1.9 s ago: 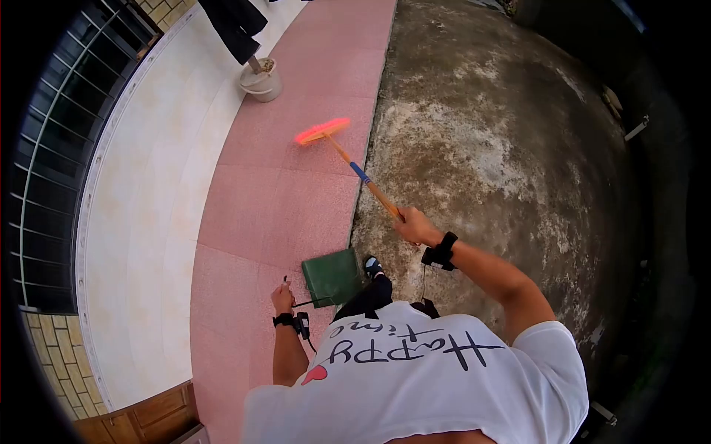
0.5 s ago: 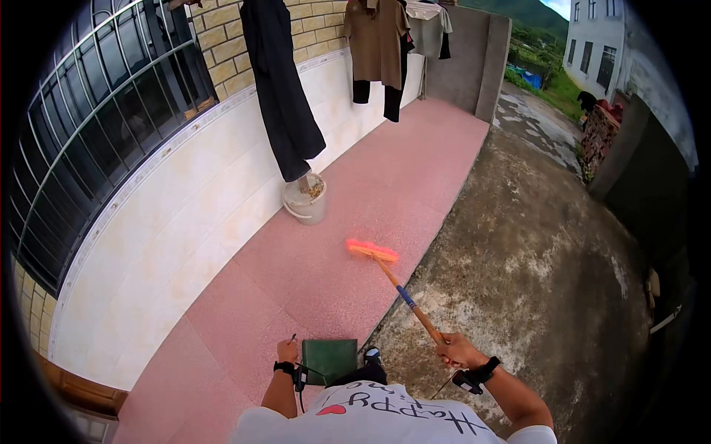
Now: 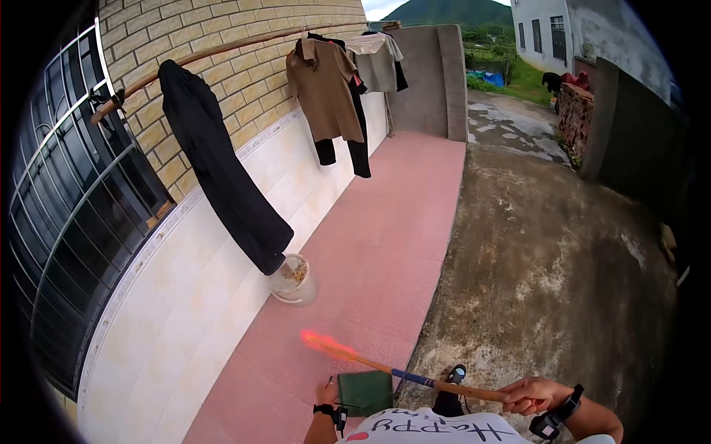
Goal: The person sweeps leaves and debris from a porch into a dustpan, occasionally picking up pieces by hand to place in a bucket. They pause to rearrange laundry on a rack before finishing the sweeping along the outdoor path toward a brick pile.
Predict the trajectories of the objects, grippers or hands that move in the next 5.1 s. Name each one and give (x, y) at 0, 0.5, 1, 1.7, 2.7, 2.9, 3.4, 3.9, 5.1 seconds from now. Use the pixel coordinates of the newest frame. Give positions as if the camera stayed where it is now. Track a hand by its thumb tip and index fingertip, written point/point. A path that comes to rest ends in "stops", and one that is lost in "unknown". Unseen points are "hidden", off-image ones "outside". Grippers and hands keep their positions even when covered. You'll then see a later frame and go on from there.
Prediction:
orange broom with pink bristles: (398, 373) (423, 193) (362, 176) (355, 158) (356, 161) (356, 160) (356, 152) (359, 152) (372, 124)
green dustpan: (364, 393) (388, 315) (379, 218) (370, 160) (367, 162) (367, 159) (366, 152) (370, 152) (385, 128)
brown polo shirt: (325, 89) (325, 89) (325, 89) (325, 81) (293, 87) stops
red underwear: hidden hidden (330, 43) (330, 43) (330, 43) (330, 43) (330, 43) (327, 56) (328, 62)
black trousers on a purple hanger: (357, 139) (357, 139) (357, 139) (357, 139) (357, 139) (339, 85) (341, 97) (321, 82) (321, 82)
left hand: (332, 382)/(334, 387) (346, 296)/(334, 292) (357, 205)/(350, 206) (347, 160)/(346, 165) (350, 165)/(351, 168) (349, 163)/(350, 166) (350, 155)/(351, 158) (354, 154)/(353, 157) (357, 120)/(357, 124)
right hand: (509, 396)/(496, 397) (440, 214)/(442, 216) (338, 174)/(340, 180) (335, 49)/(336, 44) (302, 43)/(302, 43) (333, 37)/(336, 35) (344, 36)/(344, 37) (331, 41)/(333, 40) (405, 61)/(405, 61)

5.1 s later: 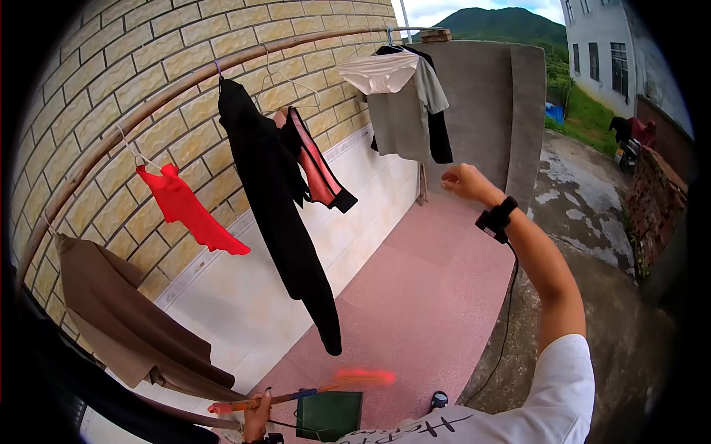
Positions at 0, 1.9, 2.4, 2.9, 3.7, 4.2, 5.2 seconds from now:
orange broom with pink bristles: (304, 393) (401, 268) hidden hidden (426, 235) (455, 224) (520, 249)
green dustpan: (329, 414) (423, 256) hidden hidden (448, 235) (460, 235) (489, 310)
pale pink underwear: (379, 72) (373, 72) (354, 80) stops
gray-green T-shirt: (404, 117) (404, 117) hidden hidden (427, 139) stops
left hand: (266, 393)/(267, 401) (390, 271)/(393, 279) unknown
right hand: (445, 184)/(446, 178) (397, 53)/(399, 55) unknown

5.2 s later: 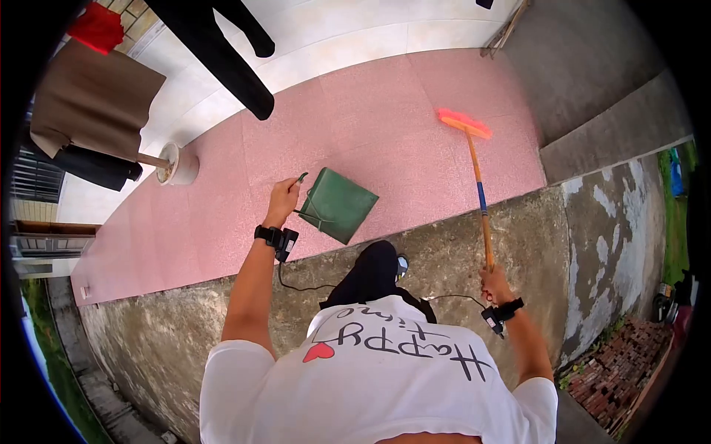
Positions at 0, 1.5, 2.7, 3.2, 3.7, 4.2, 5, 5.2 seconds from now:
orange broom with pink bristles: (481, 191) (357, 102) (327, 209) (341, 267) (369, 304) (388, 316) (496, 354) (528, 358)
green dustpan: (338, 205) (314, 241) (301, 265) (304, 271) (310, 272) (317, 274) (389, 324) (430, 314)
left hand: (298, 183)/(299, 183) (297, 235)/(298, 235) (303, 229)/(302, 235) (307, 242)/(305, 243) (302, 242)/(306, 244) (307, 253)/(309, 253) (391, 286)/(382, 291) (428, 278)/(423, 283)
right hand: (483, 272)/(484, 270) (377, 150)/(380, 151) (397, 299)/(404, 299) (396, 328)/(401, 332) (394, 357)/(396, 362) (426, 374)/(426, 378) (475, 411)/(474, 414) (488, 409)/(489, 413)

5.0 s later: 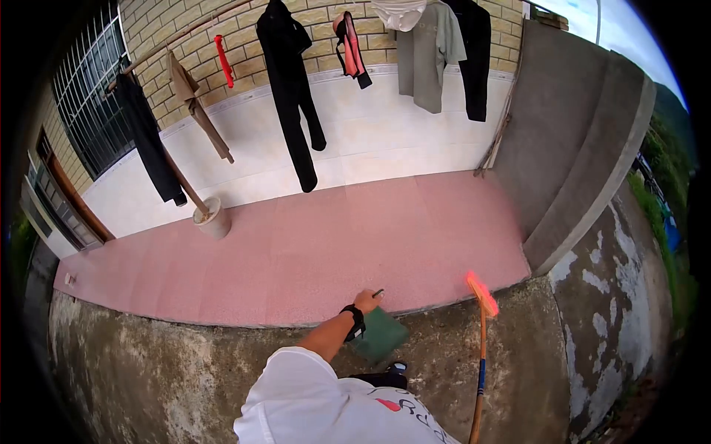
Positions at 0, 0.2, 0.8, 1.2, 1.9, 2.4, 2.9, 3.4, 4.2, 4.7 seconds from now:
orange broom with pink bristles: (482, 366) (519, 368) (503, 378) (563, 379) (581, 389) (618, 364) (626, 351) (659, 355) (660, 319) (666, 301)
green dustpan: (377, 334) (414, 334) (478, 332) (484, 343) (525, 355) (557, 347) (565, 349) (588, 338) (621, 311) (618, 309)
left hand: (381, 293)/(374, 302) (412, 297)/(409, 304) (479, 316)/(475, 320) (487, 320)/(478, 323) (530, 326)/(526, 328) (558, 330)/(554, 331) (572, 325)/(567, 326) (592, 310)/(588, 312) (622, 301)/(619, 302) (619, 301)/(616, 302)
right hand: (470, 438)/(469, 441) (486, 432)/(488, 436) outside outside outside (601, 409)/(603, 413) (628, 399)/(630, 401) unknown

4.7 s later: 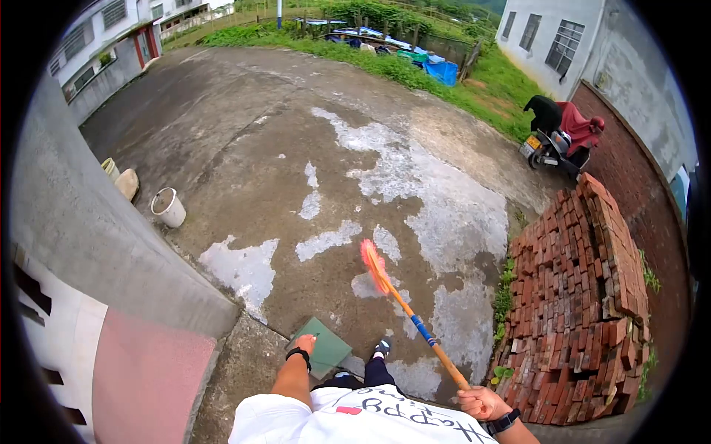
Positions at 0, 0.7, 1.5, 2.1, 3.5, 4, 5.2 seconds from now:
orange broom with pink bristles: (417, 322) (395, 286) (364, 205) (342, 178) (334, 119) (372, 95) (412, 85)
green dustpan: (322, 347) (327, 328) (326, 295) (317, 262) (307, 185) (317, 186) (359, 136)
left hand: (314, 338)/(312, 339) (312, 320)/(311, 322) (299, 291)/(299, 295) (297, 262)/(298, 266) (294, 184)/(294, 189) (291, 180)/(293, 188) (340, 125)/(338, 130)
right hand: (463, 392)/(472, 395) (473, 299)/(485, 303) (420, 237)/(425, 235) (415, 178)/(418, 176) (383, 111)/(387, 108) (384, 115)/(390, 114) (418, 100)/(424, 100)

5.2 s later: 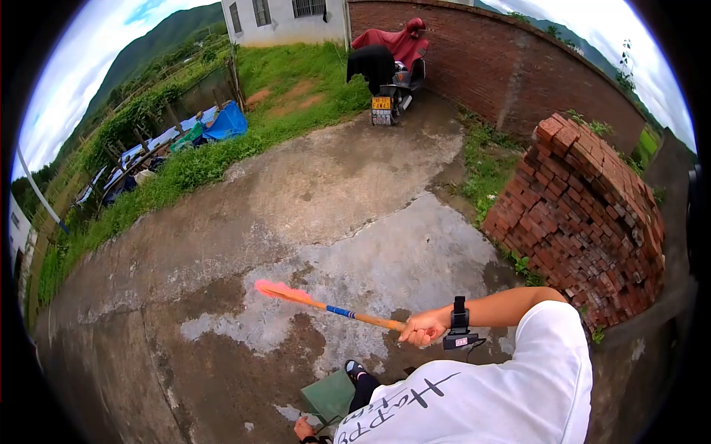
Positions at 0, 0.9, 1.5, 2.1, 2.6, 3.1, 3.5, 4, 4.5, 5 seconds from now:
orange broom with pink bristles: (337, 310) (296, 302) (322, 195) (292, 185) (268, 176) (296, 131) (301, 124) (284, 132) (265, 136) (270, 128)
green dustpan: (330, 395) (293, 346) (284, 310) (267, 261) (265, 254) (271, 236) (270, 217) (264, 206) (264, 196) (265, 198)
left hand: (301, 417)/(306, 420) (268, 347)/(270, 357) (246, 317)/(249, 327) (245, 265)/(249, 270) (242, 252)/(247, 263) (236, 241)/(240, 251) (233, 217)/(237, 224) (240, 208)/(243, 213) (245, 194)/(249, 199) (248, 198)/(249, 201)
right hand: (400, 338)/(413, 330) (370, 291)/(378, 280) (371, 219)/(374, 219) (323, 200)/(326, 202) (309, 180)/(311, 183) (317, 145)/(320, 148) (319, 139)/(322, 141) (299, 142)/(300, 144) (295, 127)/(293, 134) (289, 135)/(287, 137)

